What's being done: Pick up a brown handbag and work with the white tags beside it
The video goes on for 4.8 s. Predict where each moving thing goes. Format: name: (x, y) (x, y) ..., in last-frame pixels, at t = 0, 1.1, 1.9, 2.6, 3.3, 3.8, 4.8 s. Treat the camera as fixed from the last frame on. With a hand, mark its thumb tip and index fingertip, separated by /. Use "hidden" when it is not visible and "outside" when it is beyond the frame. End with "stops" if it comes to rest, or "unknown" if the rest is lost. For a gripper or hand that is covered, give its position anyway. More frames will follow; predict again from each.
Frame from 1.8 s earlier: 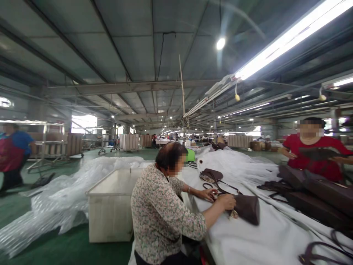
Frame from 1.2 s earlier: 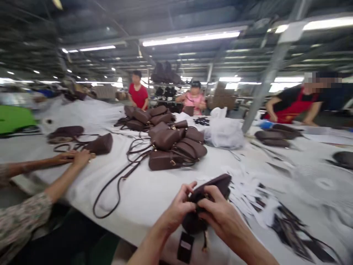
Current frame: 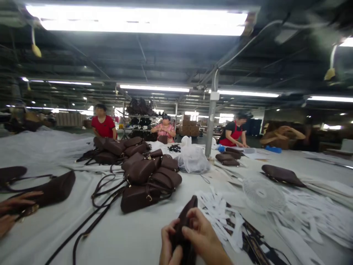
brown leather handbag: (186, 230) (191, 234) (191, 233) (198, 230) (185, 238) (259, 147) (247, 164)
brown leather handbag: (165, 181) (165, 181) (165, 181) (165, 181) (165, 181) (165, 181) (174, 173)
left hand: (183, 242)/(178, 233) (184, 246)/(185, 228) (192, 250)/(180, 218) (191, 247)/(186, 222) unknown
right hand: (183, 230)/(187, 221) (188, 224)/(191, 233) (188, 221)/(192, 233) (185, 228)/(194, 241) (197, 247)/(198, 231) (258, 147)/(263, 143) (183, 165)/(180, 166)

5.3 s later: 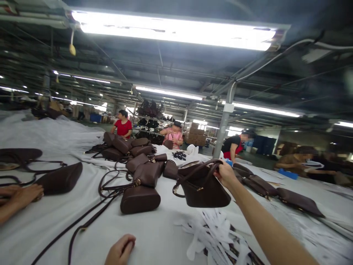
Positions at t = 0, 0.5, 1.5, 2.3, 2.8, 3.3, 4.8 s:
brown leather handbag: (203, 186) (185, 244) (198, 245) (188, 250) (190, 250) (187, 242) (187, 242)
left hand: (135, 243)/(135, 244) outside/(155, 239) (180, 239)/(189, 235) (154, 253)/(157, 239) outside/(167, 239) outside outside
right hand: (212, 164)/(212, 162) (200, 205)/(201, 209) (209, 217)/(205, 213) unknown

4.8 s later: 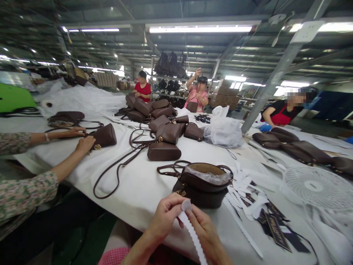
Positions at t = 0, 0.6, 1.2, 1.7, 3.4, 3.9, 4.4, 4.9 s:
white paper tag strip: (191, 229) (175, 231) (167, 233) (175, 229) (237, 253) (270, 237) hidden hidden
left hand: (187, 206)/(192, 206) (183, 206)/(180, 212) (180, 214)/(175, 213) (185, 203)/(181, 216) (256, 238)/(244, 234) (269, 218)/(261, 226) (218, 212)/(226, 210) (196, 205)/(202, 197)
right hand: (185, 209)/(181, 220) (185, 213)/(182, 203) (180, 218)/(174, 202) (189, 216)/(185, 199) (222, 249)/(224, 217) (266, 254)/(259, 216) (253, 190)/(254, 192) (234, 224)/(234, 210)

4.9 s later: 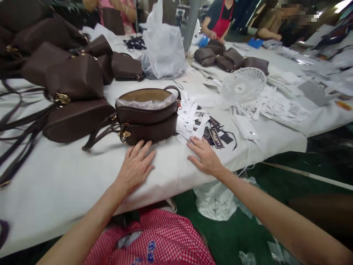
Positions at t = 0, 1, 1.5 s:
left hand: (152, 166)/(155, 154) (147, 173)/(156, 159) (149, 171)/(160, 155)
right hand: (188, 157)/(186, 145) (189, 154)/(186, 143) (217, 229)/(219, 211)

